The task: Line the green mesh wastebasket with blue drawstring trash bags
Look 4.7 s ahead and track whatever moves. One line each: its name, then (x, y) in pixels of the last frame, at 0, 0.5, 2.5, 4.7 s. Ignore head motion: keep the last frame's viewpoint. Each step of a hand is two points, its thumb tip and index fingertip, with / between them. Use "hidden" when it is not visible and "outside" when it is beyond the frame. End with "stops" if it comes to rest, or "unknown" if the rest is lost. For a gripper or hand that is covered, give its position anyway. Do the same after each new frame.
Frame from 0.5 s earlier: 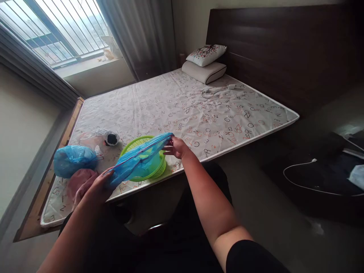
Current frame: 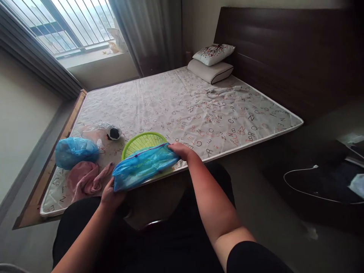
green mesh wastebasket: (146, 152) (146, 152) (143, 170) (145, 165)
right hand: (165, 147)/(168, 149) (171, 138)/(170, 136) (159, 146)/(160, 146) (159, 150)/(156, 148)

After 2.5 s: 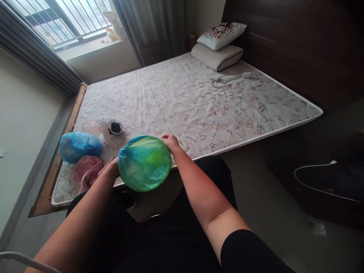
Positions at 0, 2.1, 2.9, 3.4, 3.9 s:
blue drawstring trash bag: (144, 162) (142, 156) (155, 156) stops
green mesh wastebasket: (144, 165) (146, 159) (158, 158) stops
right hand: (160, 140)/(161, 140) (160, 145)/(157, 142) (137, 139)/(142, 134) (99, 139)/(100, 138) unknown

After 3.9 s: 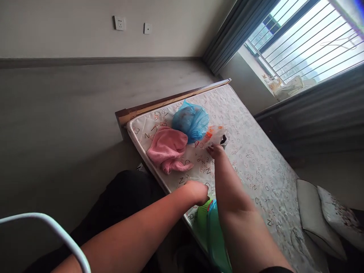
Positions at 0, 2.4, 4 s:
blue drawstring trash bag: (215, 231) hidden (237, 216)
green mesh wastebasket: (209, 230) hidden outside

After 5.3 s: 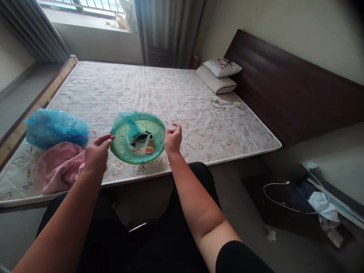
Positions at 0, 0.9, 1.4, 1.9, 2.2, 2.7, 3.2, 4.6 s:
blue drawstring trash bag: (137, 136) (137, 141) (139, 144) (134, 146) (137, 151) (136, 147) (136, 147) (137, 131)
left hand: (112, 141)/(111, 136) (123, 148)/(121, 147) (114, 144)/(114, 141) unknown
right hand: (167, 128)/(172, 125) (147, 141)/(149, 134) (162, 132)/(162, 130) (161, 134)/(161, 132) (160, 136)/(160, 139) (157, 137)/(154, 136) (148, 139)/(146, 138) (181, 111)/(183, 110)

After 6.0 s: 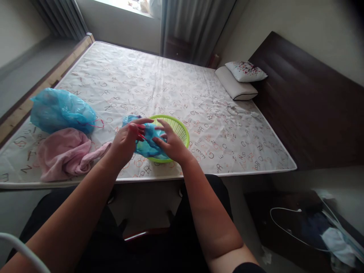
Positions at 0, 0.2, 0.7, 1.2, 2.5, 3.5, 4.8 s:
blue drawstring trash bag: (148, 140) (146, 140) (150, 144) (147, 141) (151, 147) (155, 138) (155, 140)
left hand: (136, 118)/(151, 125) (72, 101)/(121, 114) (90, 87)/(110, 128) (68, 79)/(92, 125) (153, 140)/(153, 146) (109, 112)/(113, 122) (169, 152)/(174, 151)
right hand: (152, 138)/(153, 122) (156, 137)/(153, 140) (148, 161)/(145, 132) (151, 150)/(156, 125) (146, 139)/(143, 138) (221, 115)/(218, 124) (183, 112)/(183, 129)

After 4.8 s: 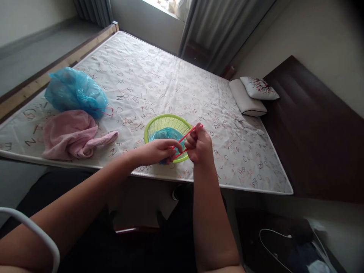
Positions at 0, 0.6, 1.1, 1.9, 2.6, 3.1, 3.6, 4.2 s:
blue drawstring trash bag: (167, 139) (168, 140) (171, 145) (169, 146) (164, 145) (169, 156) (173, 145) (167, 145)
left hand: (179, 153)/(182, 153) (183, 154)/(177, 160) (174, 133)/(169, 139) (168, 130)/(165, 135) (164, 128)/(164, 133) (175, 140)/(174, 143) (168, 133)/(167, 139) (157, 136)/(159, 135)
right hand: (201, 117)/(196, 133) (194, 126)/(196, 133) (197, 125)/(197, 134) (176, 134)/(176, 142) (168, 146)/(166, 140) (175, 129)/(168, 132) (207, 124)/(202, 133) (173, 146)/(175, 150)

